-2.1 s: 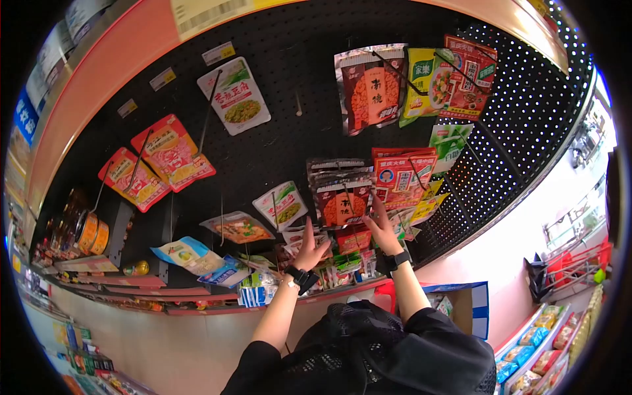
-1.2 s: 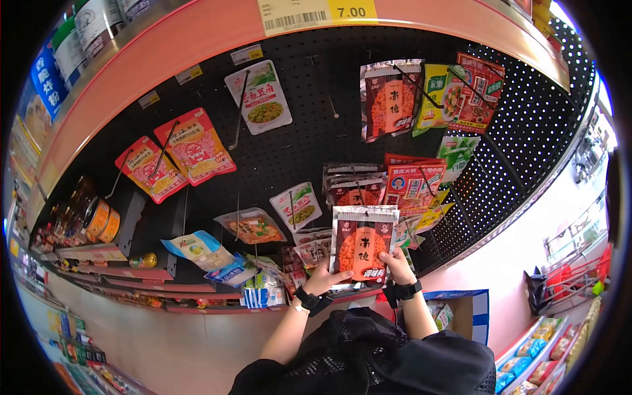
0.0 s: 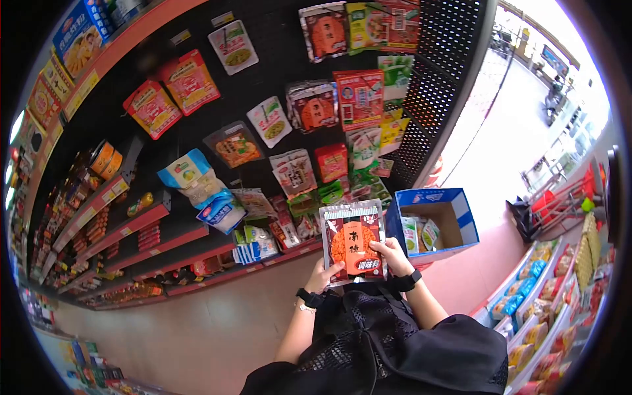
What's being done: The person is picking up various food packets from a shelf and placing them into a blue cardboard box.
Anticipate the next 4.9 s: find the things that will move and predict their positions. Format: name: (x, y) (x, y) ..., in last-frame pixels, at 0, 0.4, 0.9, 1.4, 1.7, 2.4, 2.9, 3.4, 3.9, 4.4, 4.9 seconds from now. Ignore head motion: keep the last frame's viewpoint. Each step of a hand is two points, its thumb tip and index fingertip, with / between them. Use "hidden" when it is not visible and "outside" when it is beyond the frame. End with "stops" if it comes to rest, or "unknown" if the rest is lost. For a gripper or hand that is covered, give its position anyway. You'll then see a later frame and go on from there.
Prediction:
dark red and orange seasoning packets: (354, 243) (387, 283) (452, 293) (441, 282) (414, 264) (431, 243) (408, 247) (412, 244) (430, 243) stops
left hand: (341, 261)/(343, 252) (380, 304)/(382, 292) (459, 300)/(457, 302) (451, 287)/(450, 288) (421, 264)/(421, 267) (437, 249)/(433, 249) (424, 249)/(419, 251) (423, 248)/(422, 247) (411, 250)/(407, 247) (416, 263)/(409, 260) (381, 270)/(381, 270)
right hand: (371, 243)/(366, 248) (409, 290)/(403, 293) (477, 292)/(470, 295) (468, 288)/(463, 287) (440, 268)/(435, 270) (454, 237)/(454, 240) (426, 242)/(426, 244) (433, 232)/(430, 238) (440, 267)/(431, 264) (439, 269)/(432, 263) (433, 273)/(427, 266)

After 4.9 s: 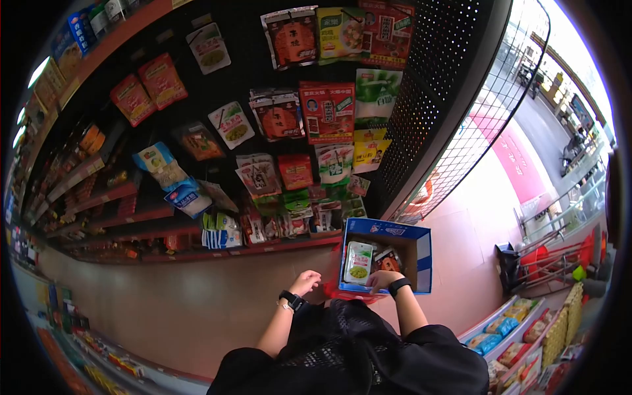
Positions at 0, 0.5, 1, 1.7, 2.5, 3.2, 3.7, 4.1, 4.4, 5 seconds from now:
red hot pot base packet: (329, 114) (329, 114) (329, 114) (329, 114) (327, 115) (325, 126) (326, 132) (324, 135) (322, 134) (318, 140)
left hand: (317, 272)/(319, 273) (277, 277)/(280, 277) (248, 272)/(253, 273) (300, 152)/(296, 137) (304, 137)/(299, 129) (304, 143)/(309, 141) (300, 150)/(306, 151) (296, 150)/(302, 151) (294, 149)/(299, 151) (293, 159)/(301, 154)
right hand: (376, 290)/(372, 281) (375, 289)/(370, 279) (376, 286)/(374, 275) (340, 131)/(350, 117) (328, 129)/(329, 129) (331, 140)/(330, 142) (332, 147)/(330, 151) (329, 150)/(327, 153) (327, 149)/(325, 152) (325, 158)/(323, 159)

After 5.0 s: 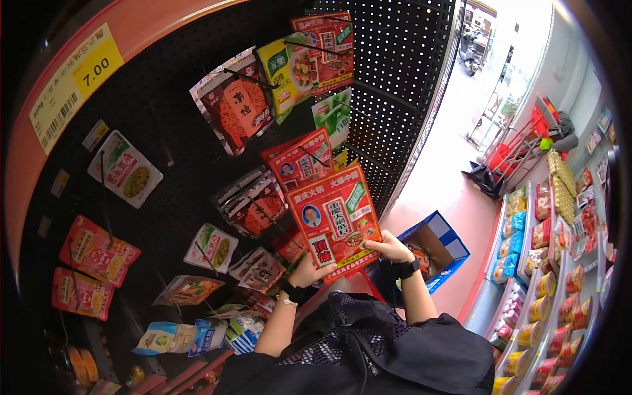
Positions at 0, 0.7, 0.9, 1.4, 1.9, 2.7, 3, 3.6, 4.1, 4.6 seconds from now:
red hot pot base packet: (336, 222) (309, 265) (313, 278) (331, 284) (380, 287) (409, 304) (412, 302) (403, 291) (412, 290) (415, 286)
left hand: (334, 263)/(336, 252) (310, 304)/(309, 289) (311, 314)/(311, 300) (330, 323)/(330, 307) (376, 324)/(376, 313) (420, 339)/(415, 330) (425, 336)/(421, 330) (410, 313)/(409, 307) (415, 290)/(413, 294) (415, 284)/(415, 290)
right hand: (365, 242)/(359, 241) (343, 293)/(339, 281) (344, 309)/(338, 298) (362, 320)/(357, 309) (402, 321)/(397, 307) (441, 327)/(433, 317) (445, 325)/(437, 316) (438, 308)/(429, 302) (438, 295)/(431, 294) (441, 283)/(435, 284)

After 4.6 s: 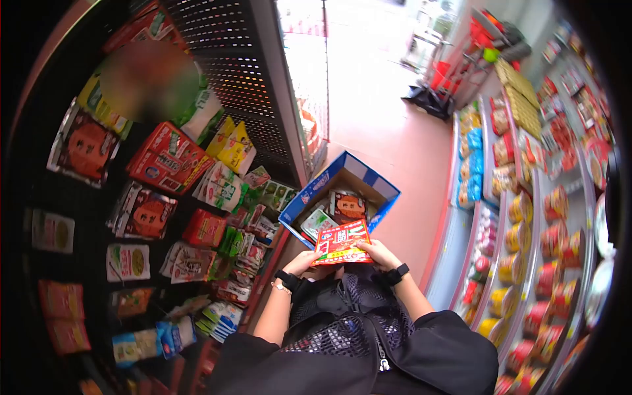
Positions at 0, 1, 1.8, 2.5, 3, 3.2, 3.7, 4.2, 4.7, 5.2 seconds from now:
red hot pot base packet: (343, 243) (329, 230) (330, 227) (350, 208) stops
left hand: (323, 249)/(328, 254) (336, 244)/(340, 247) (334, 244)/(339, 243) (334, 246)/(339, 245) (336, 250)/(340, 247) (340, 252)/(344, 250) (335, 290)/(340, 286) (313, 346)/(317, 343) (313, 384)/(312, 380) (280, 379)/(281, 374)
right hand: (358, 241)/(353, 243) (348, 219)/(352, 220) (351, 222)/(352, 224) (390, 231)/(380, 222) (389, 229)/(385, 221) (391, 230)/(387, 224) (390, 244)/(383, 232) (363, 278)/(353, 260) (352, 266)/(346, 265) (260, 276)/(254, 278)

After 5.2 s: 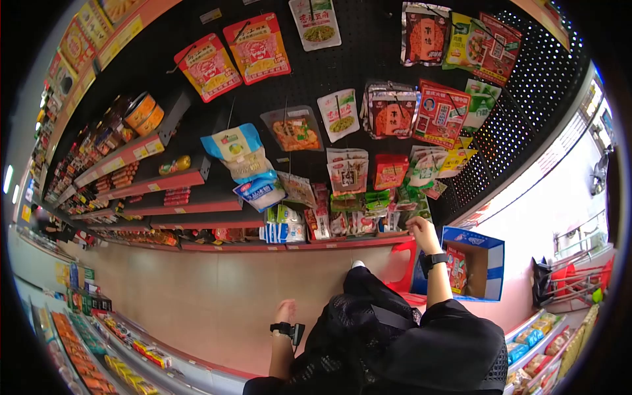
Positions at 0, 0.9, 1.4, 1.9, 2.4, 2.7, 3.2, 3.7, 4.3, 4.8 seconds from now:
clear and white packet of brown spices: (348, 172) (344, 169) (342, 170) (345, 172) (350, 199) (347, 199) (351, 222) (362, 250) (392, 301) (388, 304)
left hand: (288, 299)/(292, 297) (327, 170)/(327, 166) (334, 168)/(332, 159) (342, 170)/(337, 150) (345, 181)/(344, 162) (342, 177)/(341, 162) (347, 196)/(346, 195) (363, 225)/(363, 224) (400, 296)/(400, 293) (398, 307)/(396, 303)
right hand: (416, 223)/(410, 221) (359, 157)/(362, 137) (358, 158)/(359, 149) (355, 159)/(358, 162) (355, 172)/(359, 174) (354, 175)/(359, 176) (360, 204)/(363, 207) (375, 239)/(380, 243) (414, 301)/(419, 301) (409, 310)/(414, 310)

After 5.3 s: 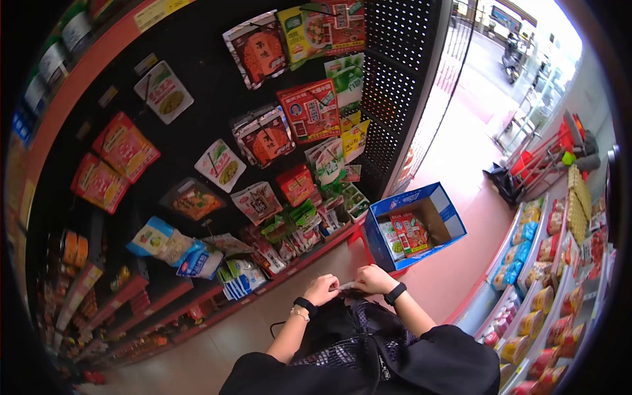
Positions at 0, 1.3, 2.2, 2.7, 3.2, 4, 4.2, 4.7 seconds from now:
clear and white packet of brown spices: (349, 289) (441, 250) (437, 244) (455, 223) (453, 229) (411, 238) (407, 238) (415, 236)
left hand: (338, 287)/(336, 282) (433, 245)/(430, 246) (429, 242)/(427, 240) (450, 216)/(448, 216) (448, 223)/(446, 225) (407, 235)/(402, 240) (402, 246)/(397, 248) (412, 237)/(401, 232)
right hand: (356, 281)/(360, 279) (446, 236)/(442, 235) (440, 235)/(441, 231) (462, 208)/(460, 206) (459, 221)/(455, 219) (430, 248)/(426, 246) (436, 249)/(433, 248) (435, 247)/(432, 249)

